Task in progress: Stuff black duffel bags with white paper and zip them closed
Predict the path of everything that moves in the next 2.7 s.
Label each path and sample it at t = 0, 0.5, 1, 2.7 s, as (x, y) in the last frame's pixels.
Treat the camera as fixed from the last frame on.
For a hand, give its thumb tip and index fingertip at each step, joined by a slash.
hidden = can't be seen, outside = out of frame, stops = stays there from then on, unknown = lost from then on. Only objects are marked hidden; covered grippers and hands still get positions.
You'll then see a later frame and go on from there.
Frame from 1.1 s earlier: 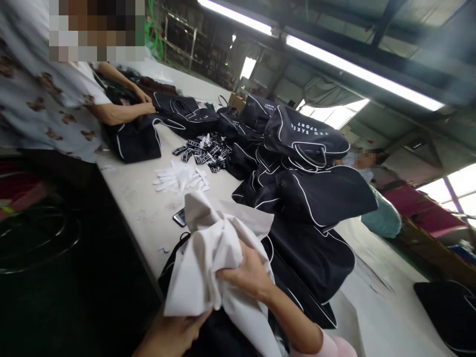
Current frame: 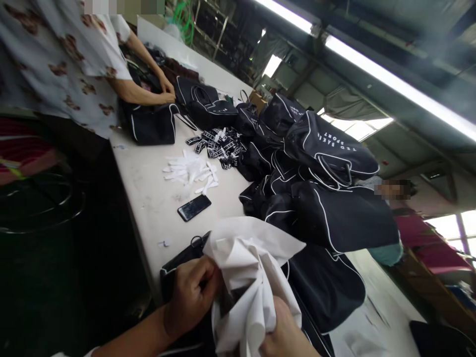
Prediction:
crumpled white stuffing paper: (251, 278) (237, 267) (223, 257) (210, 300)
black duffel bag with white piping: (208, 322) (199, 271) (226, 283) (222, 328)
left hand: (213, 267)/(205, 286) (215, 253)/(206, 268) (206, 268)/(201, 283) (206, 249)/(217, 257)

